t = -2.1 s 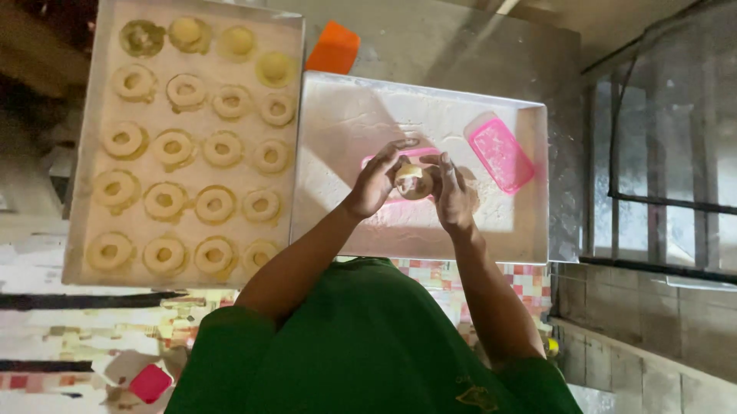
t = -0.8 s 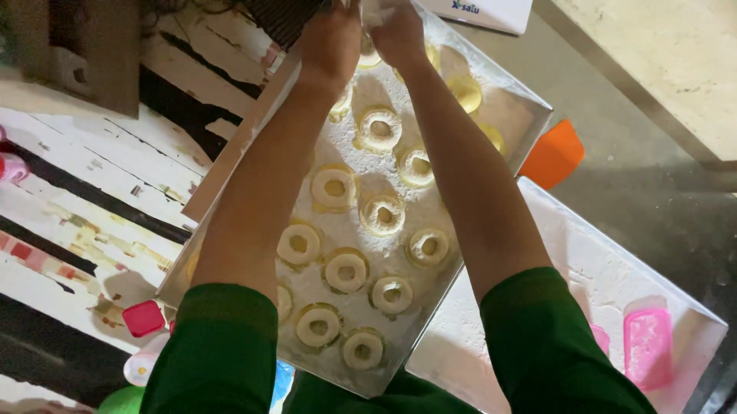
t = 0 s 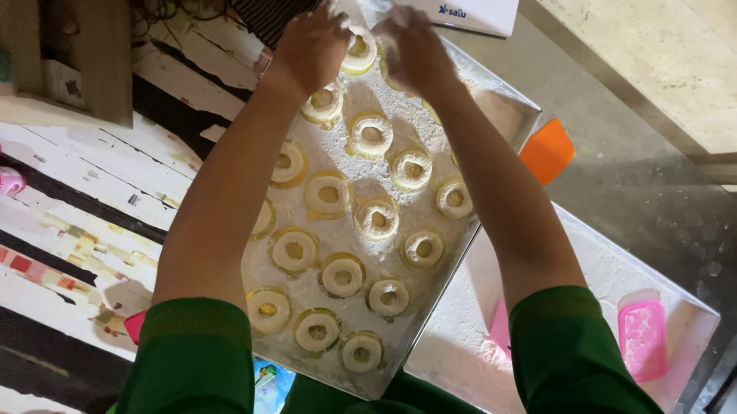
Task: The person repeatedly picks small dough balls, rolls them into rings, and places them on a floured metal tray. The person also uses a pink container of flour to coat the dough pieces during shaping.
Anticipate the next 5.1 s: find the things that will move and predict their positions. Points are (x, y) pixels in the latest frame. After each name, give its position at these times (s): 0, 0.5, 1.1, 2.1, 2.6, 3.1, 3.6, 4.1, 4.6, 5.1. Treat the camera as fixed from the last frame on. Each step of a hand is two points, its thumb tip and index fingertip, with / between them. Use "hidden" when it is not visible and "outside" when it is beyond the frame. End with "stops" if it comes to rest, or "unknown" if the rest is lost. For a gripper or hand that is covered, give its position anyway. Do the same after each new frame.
pale dough piece: hidden (399, 59) (504, 148) (507, 326) (500, 312) (518, 320) (532, 350) (543, 347) (577, 393) outside
pink flour container: (501, 328) (501, 328) (501, 328) (501, 328) (501, 328) (501, 328) (564, 392) (558, 373) (561, 365) (563, 340)
round tan dough mold: (591, 395) (591, 395) (591, 395) (591, 395) (591, 395) (591, 395) (591, 395) (591, 395) (591, 395) (588, 413)
left hand: (340, 38)/(340, 38) (317, 70)/(348, 45) (330, 76)/(359, 34) (530, 404)/(519, 383) outside/(489, 406) outside outside outside outside/(542, 411) outside
right hand: (399, 54)/(375, 37) (401, 73)/(412, 40) (495, 162)/(517, 137) (526, 396)/(555, 349) (507, 360)/(529, 336) (512, 369)/(537, 340) (533, 400)/(553, 361) (543, 378)/(562, 364) (536, 380)/(555, 362) outside

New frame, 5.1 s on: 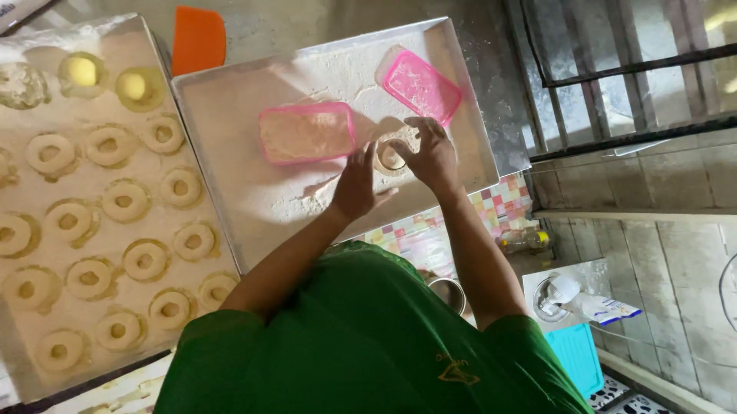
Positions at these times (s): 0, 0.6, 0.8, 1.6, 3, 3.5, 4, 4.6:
pale dough piece: (393, 156) (342, 196) (342, 194) hidden (314, 189) stops
round tan dough mold: (391, 156) (344, 195) (345, 190) (329, 192) (329, 195) stops
small round floury dough press: hidden (406, 142) (403, 138) (330, 194) (366, 183) (335, 196) (338, 204) (336, 198)
left hand: (393, 193)/(375, 142) (345, 221)/(337, 179) (340, 203)/(342, 185) (307, 194)/(308, 186) (306, 199)/(308, 186) (317, 194)/(312, 205) (324, 192)/(321, 203) (325, 195)/(320, 210)
right hand: (396, 145)/(407, 122) (395, 157)/(411, 132) (398, 152)/(405, 133) (336, 209)/(325, 188) (357, 194)/(362, 168) (332, 210)/(327, 177) (347, 201)/(354, 188) (347, 199)/(354, 187)

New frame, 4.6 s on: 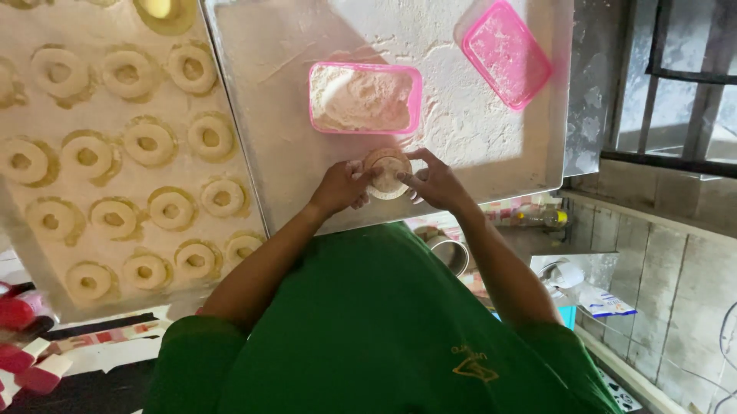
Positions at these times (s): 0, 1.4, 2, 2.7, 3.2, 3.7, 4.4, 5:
pale dough piece: (375, 183) (375, 183) (375, 183) (361, 177) (363, 176) (362, 183) (399, 199) (414, 202)
round tan dough mold: (387, 173) (406, 174) (461, 126) (450, 120) stops
small round floury dough press: (388, 176) (465, 131) hidden hidden hidden hidden hidden hidden
left hand: (377, 170)/(367, 185) (415, 207)/(399, 136) (359, 180)/(365, 152) (332, 180)/(325, 163) (329, 177)/(325, 163) (345, 174)/(332, 149) (402, 195)/(387, 137) (387, 190)/(404, 127)
right hand: (398, 176)/(407, 159) (411, 196)/(416, 178) (497, 114)/(478, 106) (388, 173)/(374, 155) (379, 176)/(366, 152) (360, 162)/(372, 145) (389, 183)/(410, 144) (412, 162)/(442, 117)

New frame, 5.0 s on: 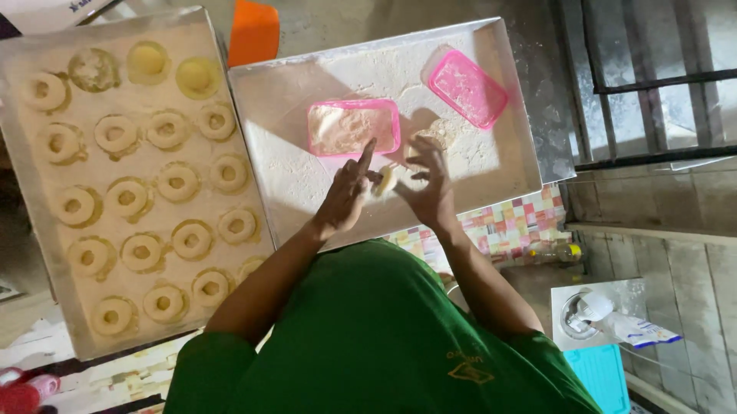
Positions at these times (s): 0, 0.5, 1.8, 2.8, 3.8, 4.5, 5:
pale dough piece: (385, 179) (376, 187) (388, 179) (370, 182) (373, 194) (379, 194) (383, 195)
left hand: (365, 178)/(376, 138) (356, 196)/(370, 137) (344, 234)/(371, 148) (360, 201)/(357, 135) (345, 166)/(361, 150) (355, 174)/(369, 152) (352, 176)/(370, 149)
right hand: (390, 177)/(409, 138) (377, 192)/(401, 136) (384, 160)/(426, 108) (382, 196)/(382, 161) (401, 177)/(384, 166) (406, 164)/(386, 155) (423, 167)/(399, 161)

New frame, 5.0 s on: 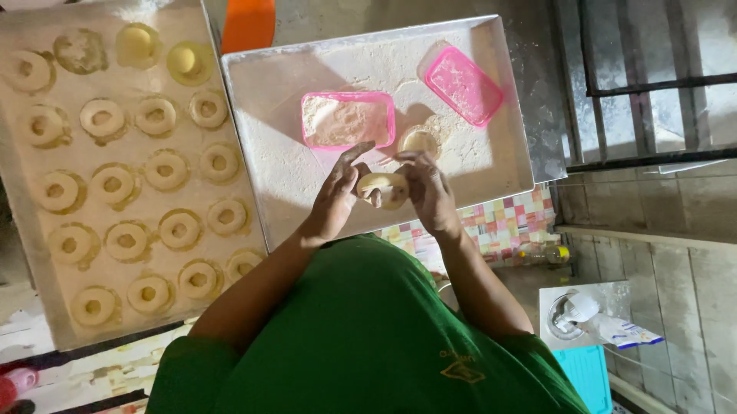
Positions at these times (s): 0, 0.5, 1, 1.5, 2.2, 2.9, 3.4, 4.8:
pale dough piece: (382, 189) (387, 184) (378, 195) (385, 179) (341, 120) (347, 140) hidden (355, 135)
pink flour container: (348, 121) (348, 121) (348, 121) (348, 121) (348, 121) (349, 143) (351, 141) (360, 140)
left hand: (351, 169)/(369, 142) (343, 164)/(370, 142) (352, 166)/(371, 144) (337, 165)/(360, 142) (311, 112)/(295, 101) (319, 171)/(304, 162) (302, 173)/(293, 166) (335, 112)/(351, 112)
right hand: (422, 161)/(399, 155) (429, 150)/(409, 139) (405, 166)/(380, 163) (434, 143)/(414, 134) (367, 113)/(371, 103) (358, 145)/(361, 132) (327, 170)/(317, 149) (375, 103)/(365, 89)

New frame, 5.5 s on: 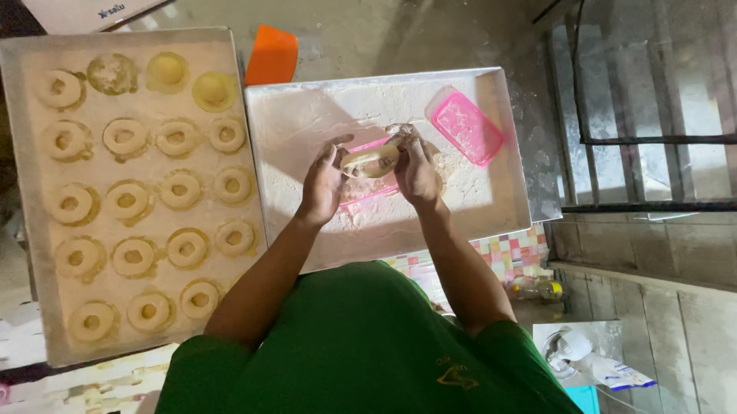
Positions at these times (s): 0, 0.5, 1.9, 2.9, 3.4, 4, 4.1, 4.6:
pale dough piece: (371, 160) (358, 173) (321, 165) (62, 62) (58, 61) (64, 62) (65, 61) (59, 60)
left hand: (336, 144)/(350, 131) (346, 149)/(351, 132) (297, 159)/(303, 139) (31, 63)/(16, 52) (37, 65)/(21, 52) (43, 73)/(48, 65) (32, 83)/(44, 56) (37, 77)/(37, 58)
right hand: (395, 146)/(406, 134) (376, 144)/(365, 129) (342, 137)/(333, 130) (65, 51)/(75, 38) (58, 49)/(57, 42) (100, 58)/(70, 48) (99, 59)/(73, 53) (91, 62)/(75, 54)

